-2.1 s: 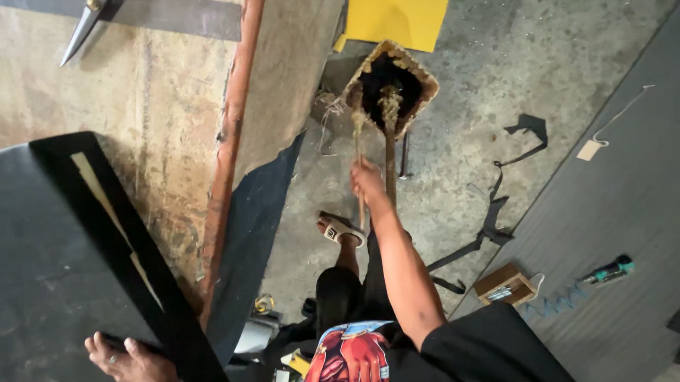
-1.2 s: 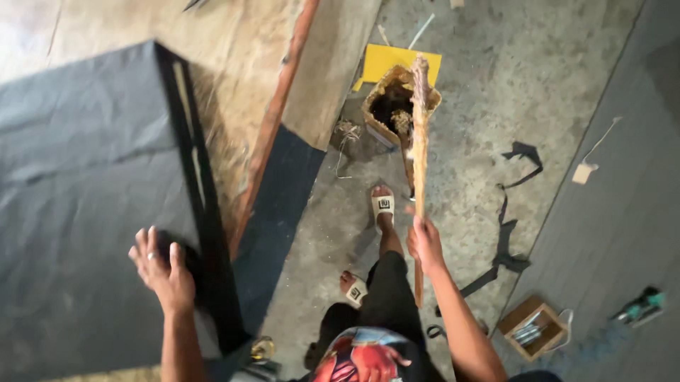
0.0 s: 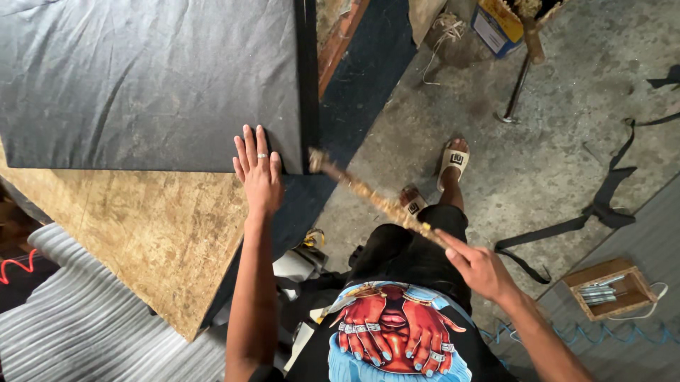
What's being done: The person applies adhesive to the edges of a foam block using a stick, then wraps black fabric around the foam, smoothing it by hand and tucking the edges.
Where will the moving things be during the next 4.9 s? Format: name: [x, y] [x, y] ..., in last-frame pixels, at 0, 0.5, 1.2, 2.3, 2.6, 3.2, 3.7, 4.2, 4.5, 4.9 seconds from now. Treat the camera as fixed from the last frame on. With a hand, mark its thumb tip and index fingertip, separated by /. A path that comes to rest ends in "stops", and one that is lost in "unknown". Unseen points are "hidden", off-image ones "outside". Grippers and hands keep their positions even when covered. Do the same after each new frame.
glue-coated wooden stick: [387, 206] [395, 214] [470, 190] [519, 202] [518, 196] [515, 192] [533, 188] [541, 53] [441, 29] [357, 118]
foam block wrapped in black fabric: [154, 76] [165, 71] [168, 76] [129, 65] [129, 67] [135, 69] [166, 76] [172, 64] [197, 123] [202, 108]
left hand: [273, 155]/[259, 129] [277, 153]/[262, 127] [281, 152]/[264, 126] [314, 158]/[290, 146] [319, 160]/[289, 148] [313, 150]/[287, 140] [316, 161]/[289, 150] [301, 192]/[270, 183] [297, 207]/[271, 197] [299, 209]/[271, 195]
right hand: [452, 252]/[444, 231] [454, 256]/[445, 234] [516, 253]/[511, 229] [547, 202]/[533, 201] [548, 195]/[535, 191] [548, 197]/[538, 184] [551, 195]/[547, 194] [588, 48]/[601, 28] outside [361, 174]/[357, 174]

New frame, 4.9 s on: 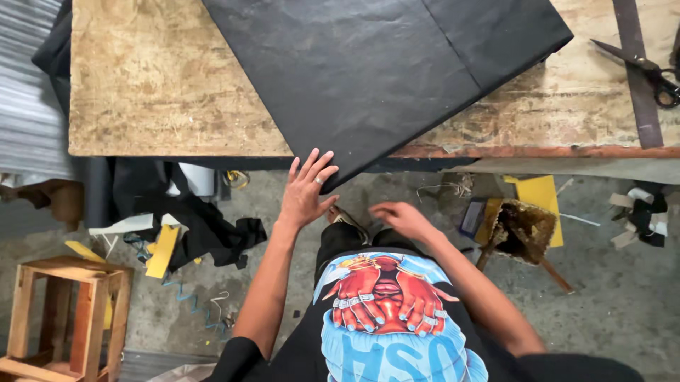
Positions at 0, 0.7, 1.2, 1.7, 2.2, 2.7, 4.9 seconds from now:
foam block wrapped in black fabric: [372, 58] [375, 66] [372, 65] [373, 63] [373, 69] [374, 62] [334, 69]
left hand: [333, 197]/[333, 169] [333, 196]/[329, 167] [332, 194]/[330, 167] [331, 193]/[329, 167] [331, 204]/[330, 170] [344, 194]/[328, 163] [339, 172]/[344, 168]
right hand: [382, 216]/[374, 211] [362, 201]/[349, 192] [360, 203]/[344, 189] [361, 207]/[344, 197] [360, 206]/[349, 201] [386, 210]/[378, 213] [435, 215]/[426, 213]

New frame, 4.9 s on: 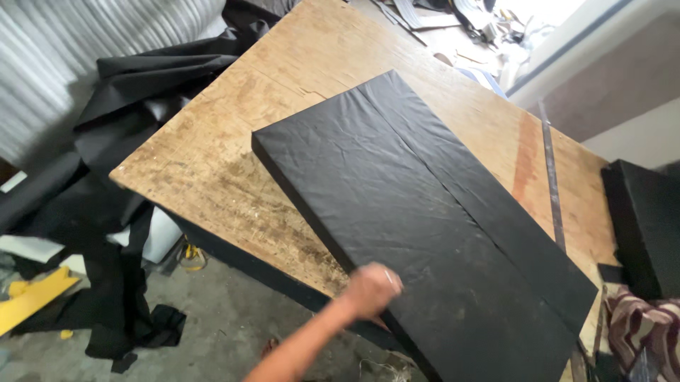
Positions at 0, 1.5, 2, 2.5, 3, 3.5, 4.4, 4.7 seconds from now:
foam block wrapped in black fabric: [430, 228] [403, 220] [345, 219] [326, 200] [328, 199] [340, 200] [344, 207] [345, 206]
left hand: [394, 292]/[395, 291] [342, 335]/[341, 333] [265, 342]/[261, 315] [268, 333]/[266, 305] [252, 307]/[265, 298] [231, 303]/[246, 292] [225, 296]/[233, 285] [235, 294]/[234, 276]
right hand: [418, 366]/[406, 360] [479, 283]/[492, 272] [326, 271]/[330, 248] [324, 267]/[327, 245] [324, 265]/[326, 244] [327, 266]/[328, 244] [321, 262]/[325, 239] [320, 260]/[322, 239]

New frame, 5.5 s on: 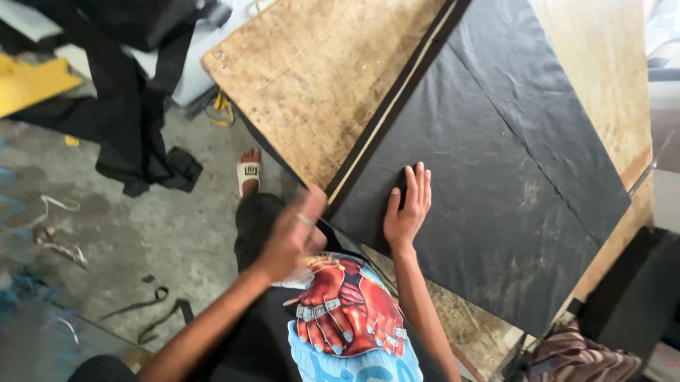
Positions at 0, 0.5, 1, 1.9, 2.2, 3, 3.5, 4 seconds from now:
foam block wrapped in black fabric: [483, 159] [527, 192] [506, 154] [627, 155] [595, 240] [577, 260] [626, 225] [606, 81]
left hand: [309, 223]/[303, 183] [370, 203]/[378, 162] [375, 207]/[415, 187] [512, 221]/[540, 208] [459, 299]/[482, 293] [452, 300]/[476, 295] [459, 296]/[481, 291] [438, 172]/[450, 163]
right hand: [398, 191]/[409, 169] [458, 240]/[439, 222] [496, 283]/[497, 266] [403, 294]/[393, 283] [410, 304]/[418, 297] [416, 315]/[432, 315] [403, 282]/[422, 286] [406, 261]/[425, 261]

